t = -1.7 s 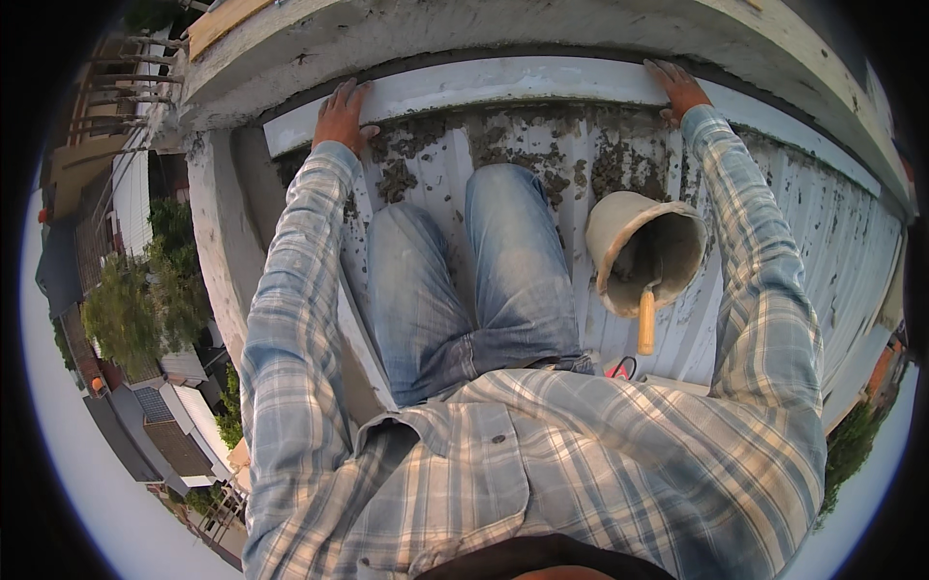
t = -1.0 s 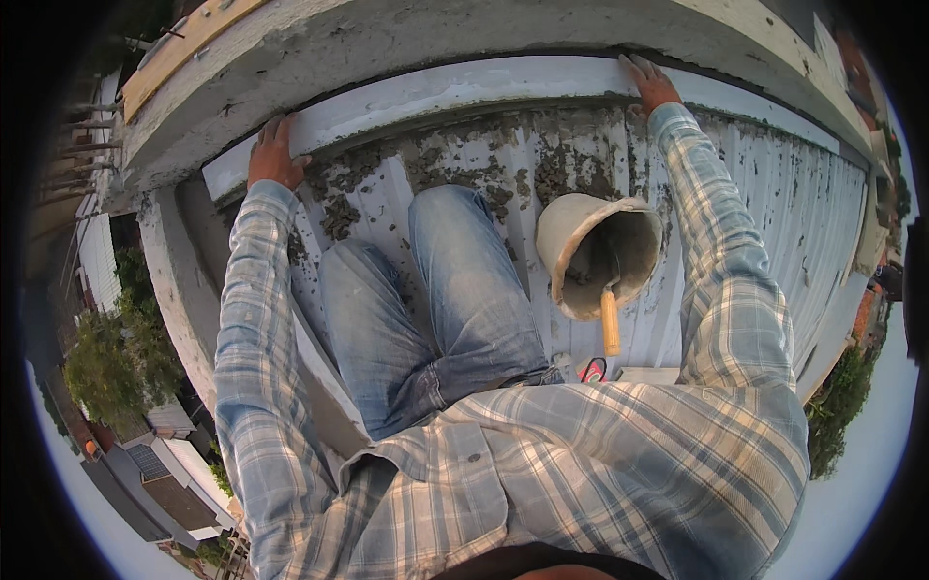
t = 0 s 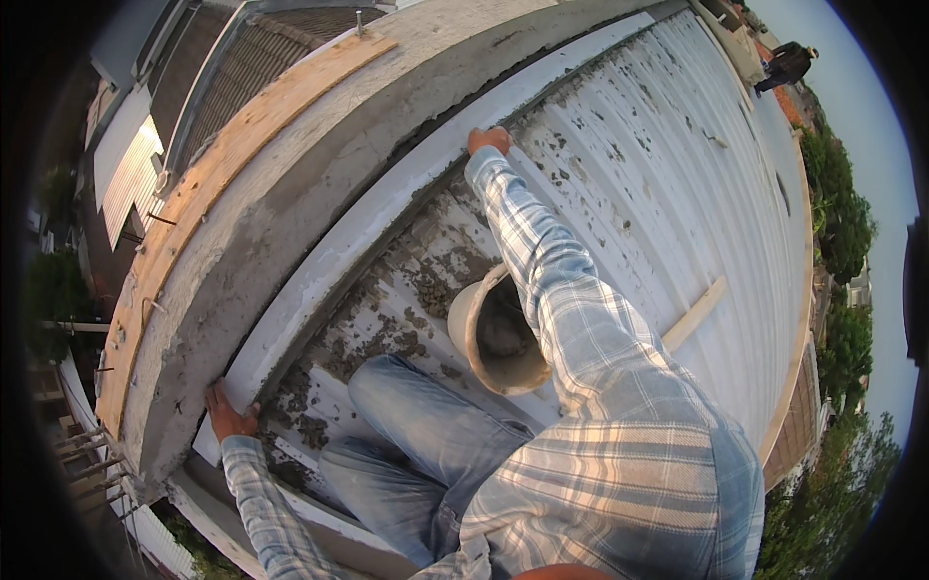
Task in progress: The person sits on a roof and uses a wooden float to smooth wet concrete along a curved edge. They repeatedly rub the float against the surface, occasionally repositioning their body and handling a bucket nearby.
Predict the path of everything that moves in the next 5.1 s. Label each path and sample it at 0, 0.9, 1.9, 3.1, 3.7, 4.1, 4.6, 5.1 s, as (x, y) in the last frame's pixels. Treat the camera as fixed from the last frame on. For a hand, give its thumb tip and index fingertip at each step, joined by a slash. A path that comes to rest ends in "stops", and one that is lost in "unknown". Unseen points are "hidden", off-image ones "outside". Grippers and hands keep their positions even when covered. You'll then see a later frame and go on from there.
long white board: (406, 177) (463, 329) (506, 438) (561, 425) (670, 284) (719, 281) (707, 327) (645, 312)
left hand: (252, 411)/(218, 380) (306, 513)/(249, 485) (451, 542)/(406, 523) (423, 523)/(386, 501) (480, 483)/(437, 454) (514, 461)/(479, 426) (566, 457)/(528, 404) (420, 483)/(405, 492)
right hand: (476, 132)/(489, 136) (587, 143)/(583, 143) (666, 248)/(647, 247) (652, 222)/(636, 217) (651, 190)/(640, 197) (656, 258)/(617, 249) (631, 301)/(618, 292) (643, 298)/(630, 303)

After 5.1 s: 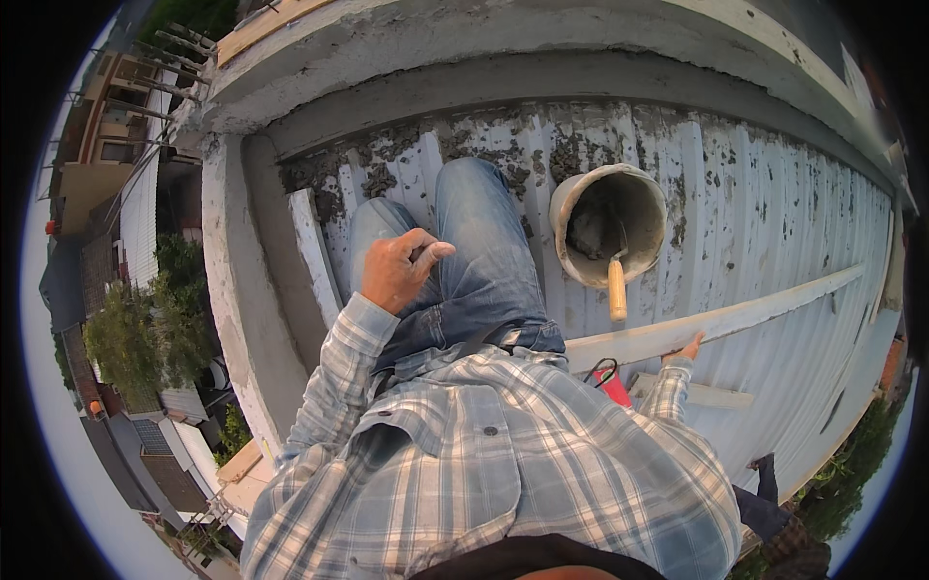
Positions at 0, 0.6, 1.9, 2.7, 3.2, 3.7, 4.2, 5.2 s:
beige mortar bucket: (608, 226) (608, 226) (608, 226) (615, 222) (229, 196) (187, 331) (199, 344) (202, 348)
trowel with wooden handle: (615, 268) (615, 268) (641, 289) (706, 257) (654, 267) (627, 249) (606, 246) (606, 210)
left hand: (450, 252)/(426, 257) (389, 278)/(370, 276) (493, 240)/(480, 234) (626, 171)/(612, 166) (172, 239)/(184, 215) (175, 389)/(173, 377) (194, 389)/(203, 390) (358, 282)/(351, 293)
right hand: (699, 327)/(685, 324) (685, 323)/(678, 329) (623, 323)/(633, 319) (702, 238)/(689, 233) (659, 237)/(650, 237) (623, 274)/(622, 270) (601, 272)/(605, 264) (594, 226)/(614, 225)

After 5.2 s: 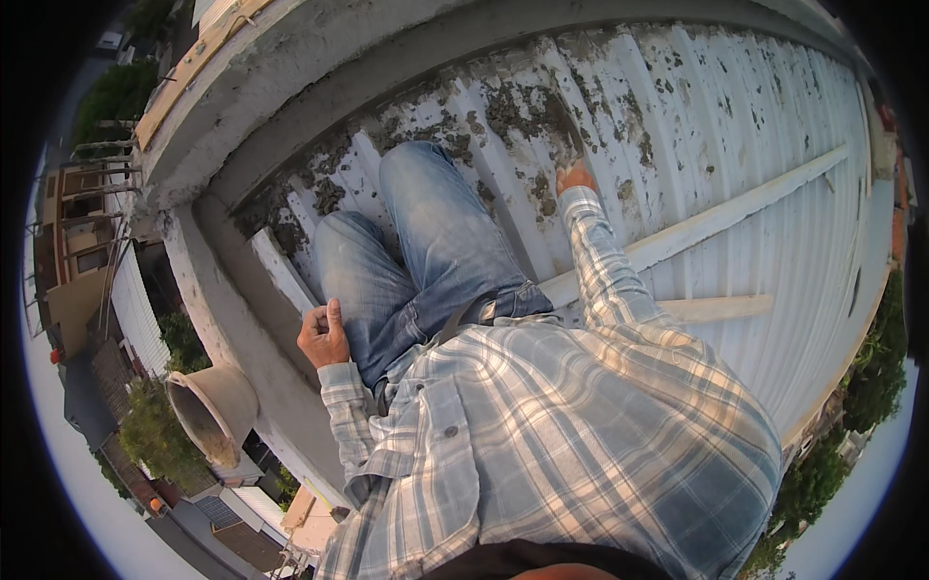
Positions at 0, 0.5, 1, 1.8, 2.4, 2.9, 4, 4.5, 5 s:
trowel with wooden handle: (566, 149) (560, 132) (543, 139) (600, 110) (558, 109) (571, 111) (601, 163) (541, 138) (549, 131)
left hand: (335, 300)/(334, 312) (326, 275)/(331, 284) stops
right hand: (560, 169)/(579, 162) (554, 170)/(570, 162) (544, 167)/(560, 156) (596, 137)/(610, 136) (558, 146)/(574, 136) (556, 145)/(575, 133) (565, 190)/(587, 182) (536, 169)/(554, 155) (545, 156)/(560, 143)

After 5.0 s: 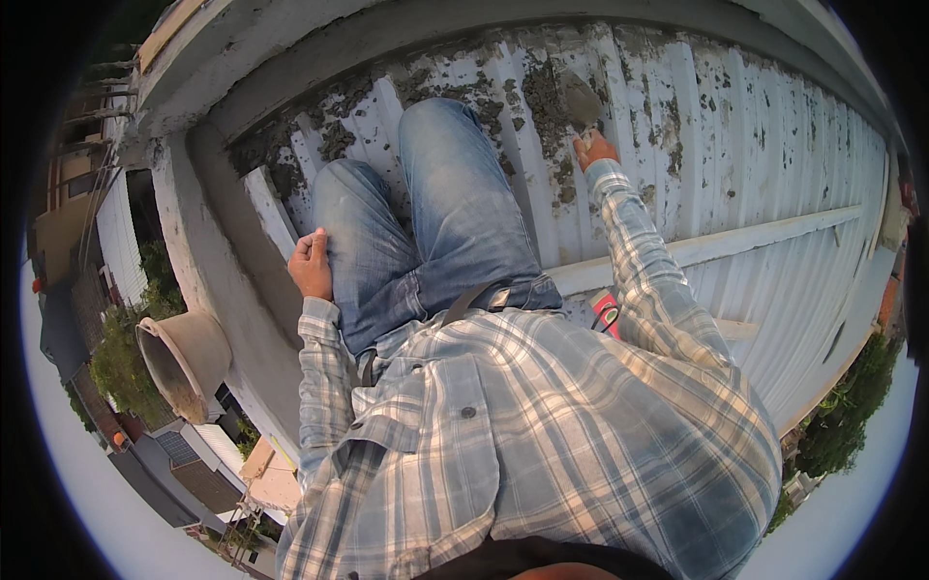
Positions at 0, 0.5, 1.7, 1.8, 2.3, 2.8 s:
beige mortar bucket: (184, 362) (184, 362) (219, 271) (222, 264) (270, 260) (274, 259)
trowel with wooden handle: (582, 116) (556, 136) (232, 225) (260, 129) (589, 161) (549, 119)
left hand: (321, 228)/(324, 234) (290, 293)/(294, 295) (191, 329)/(186, 321) (191, 328)/(188, 318) (237, 312)/(229, 304) (248, 299)/(234, 295)
right hand: (574, 140)/(590, 131) (550, 150)/(556, 154) (294, 236)/(299, 202) (330, 196)/(338, 159) (574, 183)/(591, 180) (541, 127)/(542, 140)

